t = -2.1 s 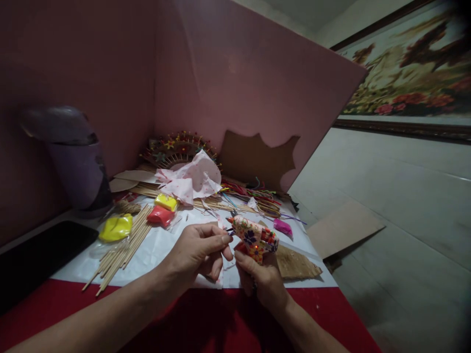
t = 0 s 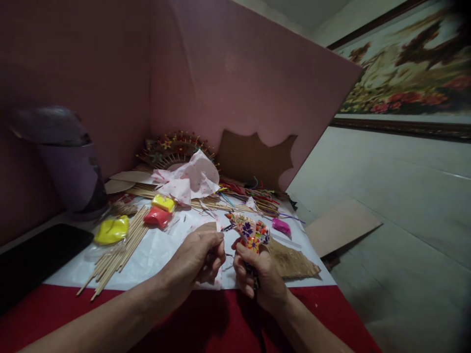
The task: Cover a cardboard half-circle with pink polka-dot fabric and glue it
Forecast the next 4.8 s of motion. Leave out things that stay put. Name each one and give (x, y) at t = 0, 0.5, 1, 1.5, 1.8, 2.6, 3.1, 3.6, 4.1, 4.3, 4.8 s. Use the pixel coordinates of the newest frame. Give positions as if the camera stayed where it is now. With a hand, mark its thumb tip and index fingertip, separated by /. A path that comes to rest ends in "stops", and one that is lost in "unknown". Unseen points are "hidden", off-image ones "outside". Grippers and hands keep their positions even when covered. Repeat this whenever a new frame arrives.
floral-patterned hot glue gun: (251, 233) (257, 225) (252, 232) (250, 235) (243, 245) (237, 251) stops
left hand: (225, 238)/(223, 255) outside unknown
right hand: (239, 244)/(243, 269) (250, 233)/(246, 239) (241, 240)/(243, 256) (235, 248)/(239, 261) (228, 261)/(230, 268) (222, 272)/(227, 277) (227, 272)/(231, 274) (222, 275)/(228, 280) stops

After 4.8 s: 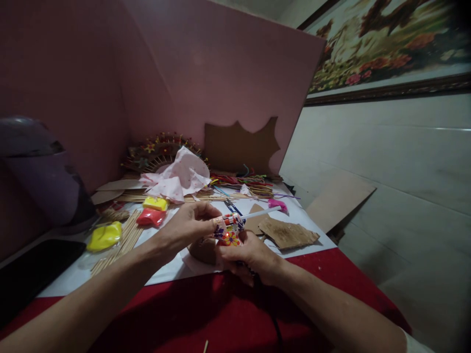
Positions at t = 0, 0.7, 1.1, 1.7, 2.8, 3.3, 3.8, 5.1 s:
floral-patterned hot glue gun: (229, 228) (231, 223) (236, 218) (244, 222) (220, 237) (225, 232) (226, 234) (225, 238)
left hand: (227, 222)/(222, 219) (211, 201)/(214, 197) (195, 188)/(197, 208) (198, 188)/(195, 206) (220, 206)/(214, 237) (229, 216)/(227, 234) (229, 218)/(220, 240) (226, 213)/(220, 237)
right hand: (218, 252)/(226, 259) (221, 241)/(230, 249) (228, 235)/(229, 239) (233, 234)/(233, 227) (237, 235)/(231, 220) (237, 233)/(235, 215) (237, 232)/(235, 219) (238, 233)/(233, 223)

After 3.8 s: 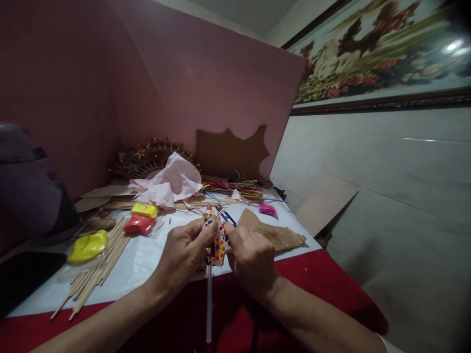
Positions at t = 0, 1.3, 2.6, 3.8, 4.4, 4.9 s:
floral-patterned hot glue gun: (216, 240) (215, 244) (231, 225) (230, 212) (238, 205) (229, 213)
left hand: (219, 224)/(210, 246) (215, 219)/(210, 243) (189, 202)/(223, 237) (208, 216)/(205, 227) unknown
right hand: (227, 238)/(225, 225) (228, 239)/(223, 229) (218, 244)/(223, 251) (218, 232)/(214, 231) (227, 222)/(222, 218) (219, 235)/(212, 232)

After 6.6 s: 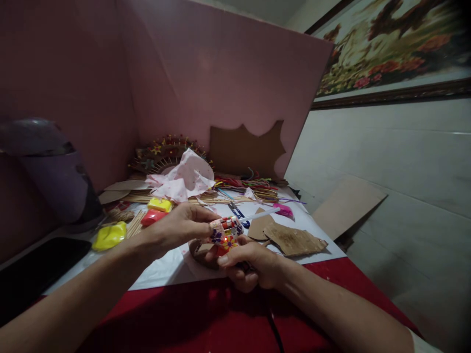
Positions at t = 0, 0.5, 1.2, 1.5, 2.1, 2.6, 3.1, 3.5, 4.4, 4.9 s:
left hand: (224, 230)/(231, 233) (224, 231)/(232, 232) (225, 231)/(231, 232) (225, 230)/(229, 233) (224, 232)/(231, 232) (229, 231)/(233, 232) (228, 234)/(228, 231) (223, 238)/(229, 232) (218, 242)/(219, 239) (215, 244)/(223, 237)
right hand: (221, 265)/(212, 261) (220, 264)/(213, 263) (220, 264)/(212, 263) (220, 264)/(210, 260) (221, 263)/(213, 260) (222, 261)/(213, 259) (222, 261)/(219, 261) (224, 262)/(225, 262) stops

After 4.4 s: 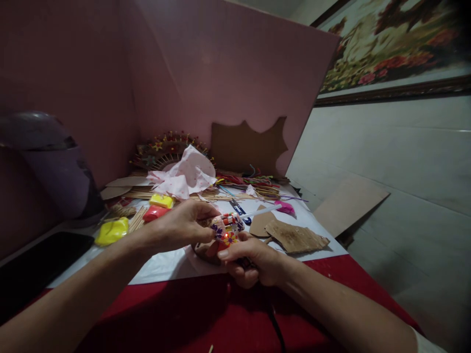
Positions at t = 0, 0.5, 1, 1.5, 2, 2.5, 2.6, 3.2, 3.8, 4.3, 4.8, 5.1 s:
left hand: (219, 238)/(220, 235) (216, 240)/(225, 234) (220, 240)/(225, 235) (219, 239)/(222, 234) (219, 234)/(223, 230) (222, 234)/(227, 230) (221, 235)/(228, 233) (226, 231)/(231, 233) (223, 231)/(230, 232) (218, 235)/(228, 230) (218, 234)/(226, 230) (214, 234)/(223, 233)
right hand: (221, 259)/(228, 258) (222, 258)/(225, 258) (223, 256)/(226, 257) (224, 256)/(230, 259) (223, 256)/(227, 257) (223, 257)/(228, 257) (221, 255)/(230, 257) (222, 253)/(224, 257) (223, 251)/(225, 255) (223, 250)/(223, 256) (224, 247)/(219, 255) (224, 252)/(229, 257)

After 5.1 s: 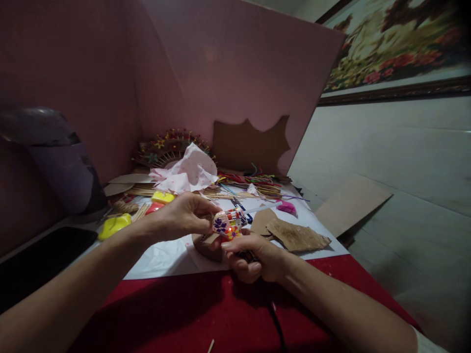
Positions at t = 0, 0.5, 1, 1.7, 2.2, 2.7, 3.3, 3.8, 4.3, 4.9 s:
left hand: (216, 230)/(225, 230) (217, 233)/(227, 226) (222, 222)/(230, 220) (216, 224)/(227, 221) (214, 219)/(224, 219) (217, 214)/(223, 217) (220, 219)/(227, 213) (217, 218)/(227, 211) (219, 217)/(225, 210) (223, 216)/(224, 213)
right hand: (226, 249)/(230, 254) (226, 250)/(231, 255) (224, 248)/(221, 254) (224, 248)/(228, 255) (224, 252)/(230, 255) (223, 250)/(231, 256) (224, 248)/(228, 253) (225, 246)/(224, 250) (224, 247)/(221, 250) (223, 248)/(219, 252)

